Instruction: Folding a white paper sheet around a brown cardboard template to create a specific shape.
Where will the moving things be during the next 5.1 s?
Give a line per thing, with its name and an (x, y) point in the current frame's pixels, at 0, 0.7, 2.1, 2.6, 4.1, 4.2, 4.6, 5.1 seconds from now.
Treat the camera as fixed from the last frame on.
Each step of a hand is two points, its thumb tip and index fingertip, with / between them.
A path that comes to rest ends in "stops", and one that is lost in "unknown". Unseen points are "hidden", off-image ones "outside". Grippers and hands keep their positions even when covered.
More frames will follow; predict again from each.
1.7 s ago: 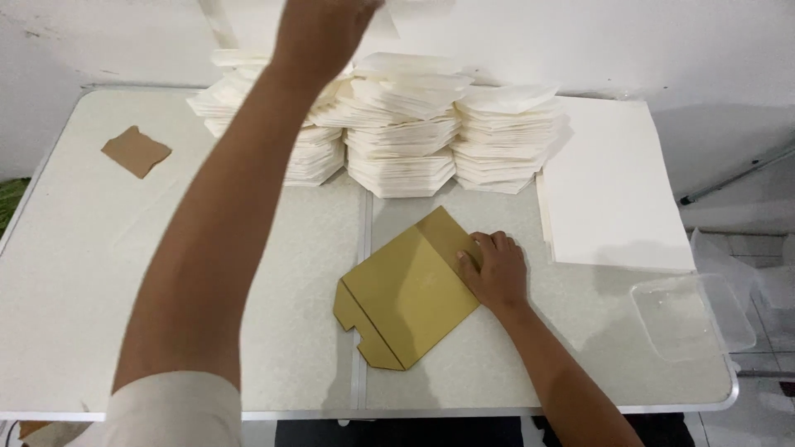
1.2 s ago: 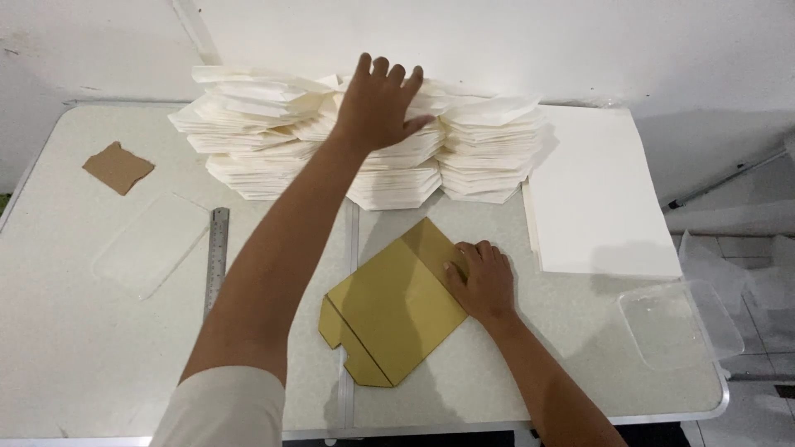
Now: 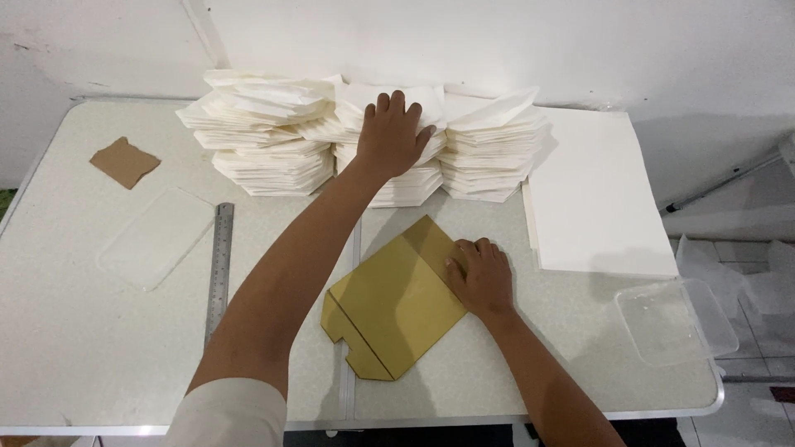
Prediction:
white paper sheet: (596, 189) (596, 189) (588, 191) (588, 191) (590, 190) (590, 191) (590, 191) (585, 163)
folded white paper bag: (391, 103) (386, 83) stops
left hand: (429, 131)/(414, 118) (418, 323)/(407, 272) stops
right hand: (452, 260)/(458, 247) (460, 260)/(461, 247) (538, 244)/(559, 239) (540, 247)/(557, 240) (548, 267)/(554, 244) (550, 267)/(553, 245) (556, 256)/(558, 250) (659, 179)/(653, 179)

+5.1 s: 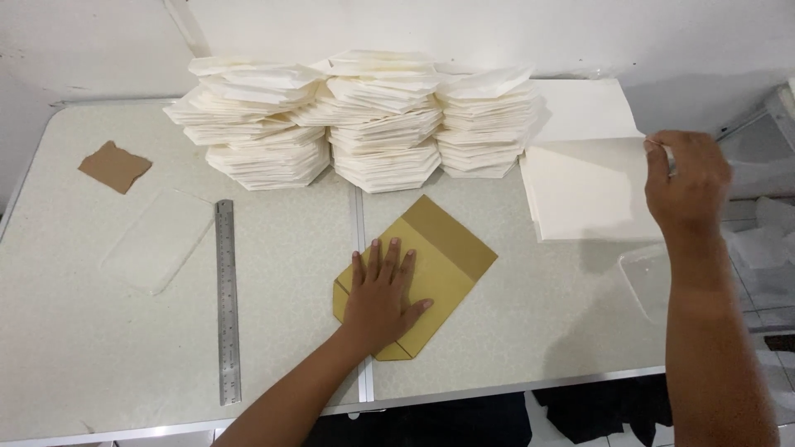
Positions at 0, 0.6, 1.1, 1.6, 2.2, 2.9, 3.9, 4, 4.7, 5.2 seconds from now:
brown cardboard template: (411, 277) (406, 300) (451, 242) (451, 242) (451, 242) (439, 231) (564, 139) (573, 118) (402, 257) (387, 272)
white paper sheet: (584, 129) (474, 225) (403, 309) (400, 299) (395, 305) (365, 296) (363, 290) (370, 289) (390, 307) (390, 307)
left hand: (430, 300)/(411, 251) (415, 282)/(391, 283) (340, 237)/(347, 239) (283, 253)/(290, 234) (312, 251)/(290, 258) (397, 319)/(380, 240) (412, 313)/(380, 239) (421, 295)/(375, 238) (370, 250)/(374, 251) (358, 266)/(350, 258)
right hand: (658, 139)/(652, 140) (476, 327)/(469, 321) (368, 446)/(380, 434) (418, 422)/(426, 425) (423, 345)/(427, 337) (472, 261)/(474, 223) (665, 121)/(669, 117) (692, 105)/(701, 92) (451, 190)/(449, 177) (437, 259)/(435, 237)

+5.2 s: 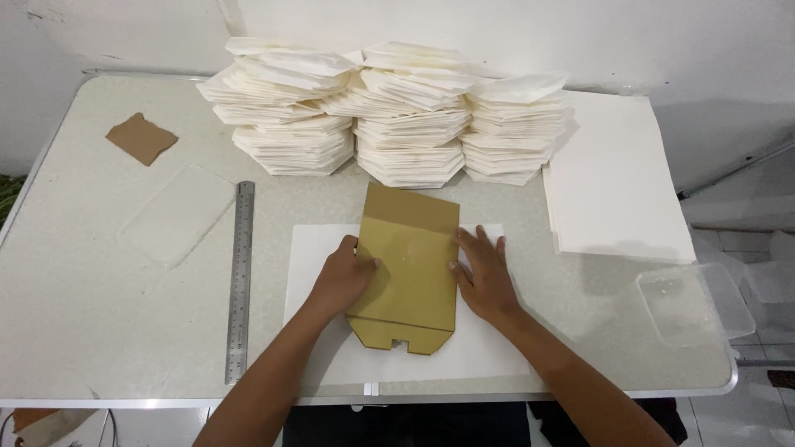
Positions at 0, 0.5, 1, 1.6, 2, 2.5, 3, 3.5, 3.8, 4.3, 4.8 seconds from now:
left hand: (375, 260)/(367, 251) (381, 318)/(356, 251) (387, 348)/(365, 270) (393, 351)/(369, 272) (393, 350)/(371, 274) (392, 357)/(370, 279) (387, 347)/(367, 280) (381, 339)/(363, 278) (379, 340)/(362, 277) (391, 339)/(376, 273) (351, 299)/(362, 273)
right hand: (454, 261)/(453, 239) (456, 287)/(450, 263) (439, 323)/(446, 273) (437, 331)/(446, 277) (438, 324)/(447, 278) (439, 321)/(446, 284) (454, 305)/(455, 276) (467, 309)/(467, 287) (464, 314)/(465, 289) (463, 311)/(462, 286) (465, 292)/(461, 273)

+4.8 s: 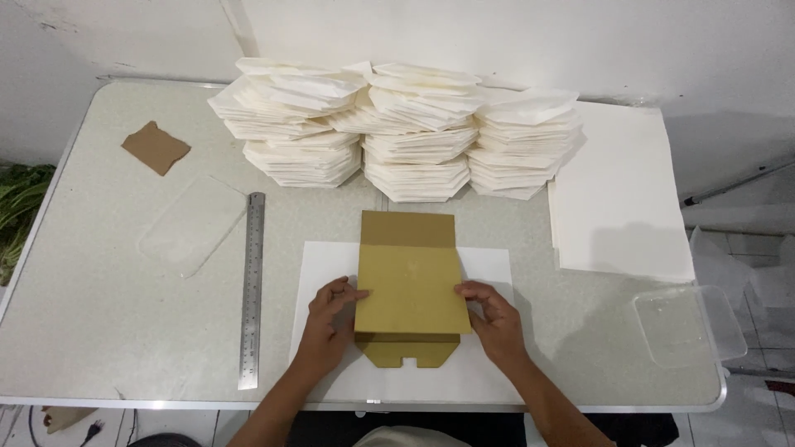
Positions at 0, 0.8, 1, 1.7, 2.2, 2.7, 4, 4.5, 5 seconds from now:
brown cardboard template: (409, 288) (409, 262) (412, 262) (411, 255) (408, 254) (407, 254) (413, 247) stops
white paper sheet: (405, 320) (405, 320) (405, 320) (405, 320) (398, 315) (400, 317) (424, 320) stops
left hand: (355, 314)/(365, 291) (370, 260)/(360, 222) (380, 263)/(366, 224) (369, 249)/(358, 222) (344, 263)/(303, 233) (343, 273)/(323, 232) (396, 291)/(395, 290) (400, 297)/(399, 283) (396, 292)/(398, 281)
right hand: (464, 309)/(461, 292) (465, 261)/(467, 249) (460, 271)/(460, 254) (452, 266)/(455, 246) stops

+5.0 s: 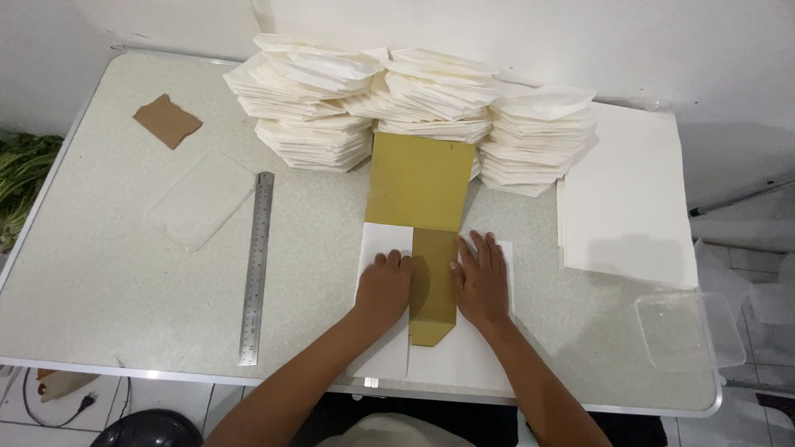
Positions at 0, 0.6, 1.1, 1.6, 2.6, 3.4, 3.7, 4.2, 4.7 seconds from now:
brown cardboard template: (420, 238) (419, 238) (419, 238) (420, 239) (420, 239) (420, 238) (416, 196) stops
white paper sheet: (427, 309) (426, 309) (426, 309) (426, 310) (428, 312) (408, 310) stops
left hand: (400, 282)/(401, 271) (412, 277)/(412, 246) (412, 278)/(411, 246) (413, 278)/(413, 246) (410, 280)/(415, 249) (410, 281)/(415, 249) (408, 278)/(414, 249) (412, 281)/(405, 280) (405, 279)/(399, 274)
right hand: (455, 261)/(459, 238) (454, 263)/(458, 239) (410, 347)/(426, 275) (412, 352)/(414, 284) (461, 291)/(483, 245) (457, 248)/(453, 219) (410, 251)/(403, 233) (449, 234)/(457, 216) (462, 222)/(458, 228)

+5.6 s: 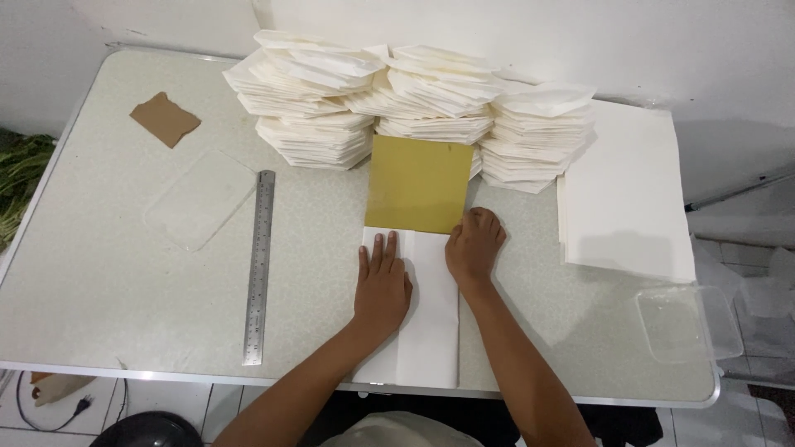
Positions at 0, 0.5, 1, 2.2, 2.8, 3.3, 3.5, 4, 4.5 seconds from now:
white paper sheet: (409, 308) (408, 307) (409, 306) (411, 300) (413, 294) stops
left hand: (405, 275)/(399, 269) (405, 274)/(402, 261) (406, 280)/(414, 255) (416, 278)/(417, 246) (416, 271)/(418, 241) (416, 271)/(418, 240) (416, 271)/(419, 241) (423, 278)/(424, 240) (433, 295)/(426, 244)
right hand: (464, 226)/(463, 224) (462, 223)/(464, 222) (461, 221)/(466, 223) (462, 223)/(467, 221) (460, 238)/(470, 227) (446, 259)/(465, 233) (442, 257)/(463, 230) stops

